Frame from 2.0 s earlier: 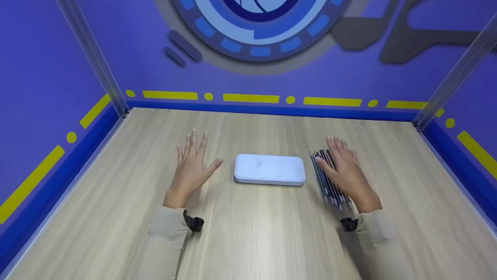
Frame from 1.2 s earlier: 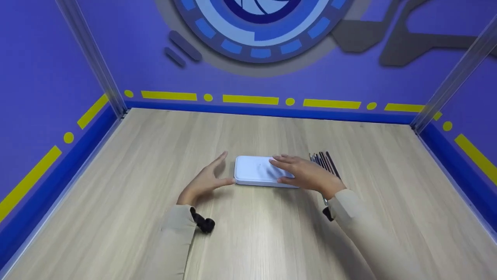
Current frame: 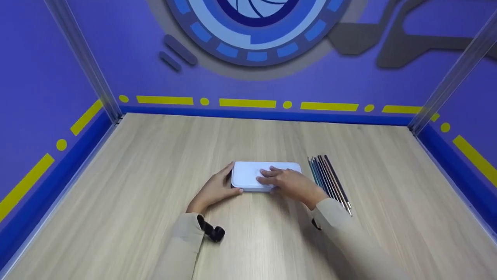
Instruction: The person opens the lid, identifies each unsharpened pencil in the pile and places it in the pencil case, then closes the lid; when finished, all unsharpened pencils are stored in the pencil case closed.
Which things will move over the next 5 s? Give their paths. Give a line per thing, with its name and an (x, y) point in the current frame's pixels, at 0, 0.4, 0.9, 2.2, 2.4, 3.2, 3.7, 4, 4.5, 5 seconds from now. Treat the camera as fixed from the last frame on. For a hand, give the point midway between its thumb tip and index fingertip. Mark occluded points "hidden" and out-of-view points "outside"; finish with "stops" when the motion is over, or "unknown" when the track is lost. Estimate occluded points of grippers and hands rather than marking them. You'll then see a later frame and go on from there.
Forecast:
right hand: (267, 187) (265, 186) (265, 187) (266, 185) (269, 182) (284, 177) (285, 176) (285, 175) (289, 169) (294, 160)

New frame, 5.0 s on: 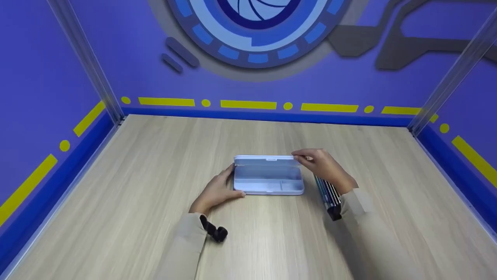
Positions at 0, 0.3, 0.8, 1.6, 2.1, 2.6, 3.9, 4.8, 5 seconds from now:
right hand: (295, 160) (299, 153) (306, 143) (303, 141) (298, 147) (300, 146) (332, 163) (341, 184) (342, 185)

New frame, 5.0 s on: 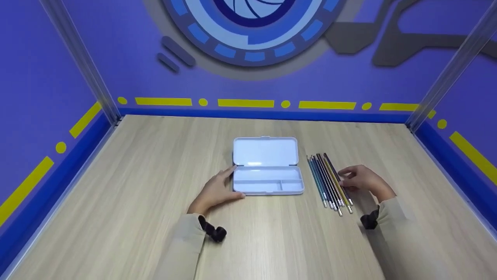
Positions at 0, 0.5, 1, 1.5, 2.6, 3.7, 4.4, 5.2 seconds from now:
dark purple pencil: (339, 179) (340, 180) (341, 180) (338, 176) (306, 160) (270, 167) (268, 172) (267, 176)
right hand: (340, 182) (341, 183) (341, 181) (340, 178) (311, 166) (278, 172) (275, 173) (283, 171)

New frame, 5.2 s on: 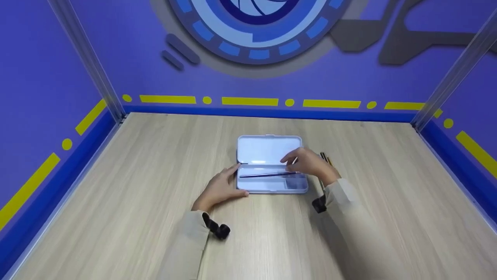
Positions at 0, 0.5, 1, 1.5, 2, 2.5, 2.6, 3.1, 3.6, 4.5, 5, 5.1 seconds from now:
yellow pencil: (340, 184) (340, 184) (340, 184) (341, 183) (342, 183) (343, 181) (344, 181) (344, 179) (339, 169) (306, 159) (288, 161) (286, 162)
right hand: (287, 169) (311, 167) (332, 169) (340, 180) (342, 184) (342, 183) (342, 182) (344, 181) (342, 172) (311, 164) (294, 165) (291, 166)

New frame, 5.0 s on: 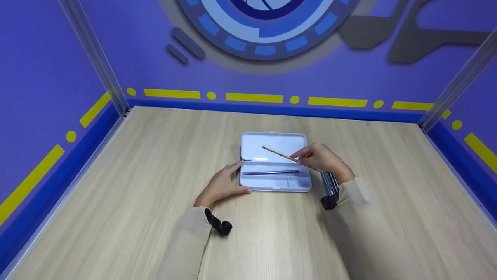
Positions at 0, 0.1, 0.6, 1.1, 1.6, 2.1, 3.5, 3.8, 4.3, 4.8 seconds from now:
yellow pencil: (292, 159) (289, 160) (278, 163) (274, 164) stops
right hand: (298, 163) (295, 164) (284, 166) (281, 168) (283, 167) (289, 168) (323, 169) (332, 172) (340, 176) (341, 180)

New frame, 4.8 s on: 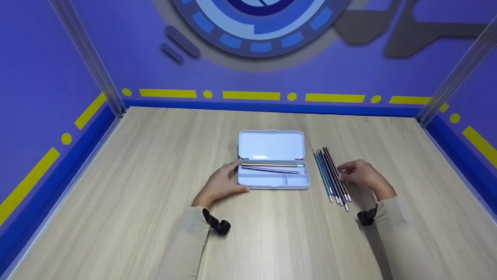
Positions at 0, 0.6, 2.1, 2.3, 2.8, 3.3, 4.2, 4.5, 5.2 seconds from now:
dark red pencil: (339, 174) (341, 173) (321, 153) (316, 153) (297, 154) (283, 157) (273, 170) stops
right hand: (340, 177) (341, 176) (325, 160) (319, 158) (302, 159) (288, 162) (281, 164) (284, 165) (310, 161)

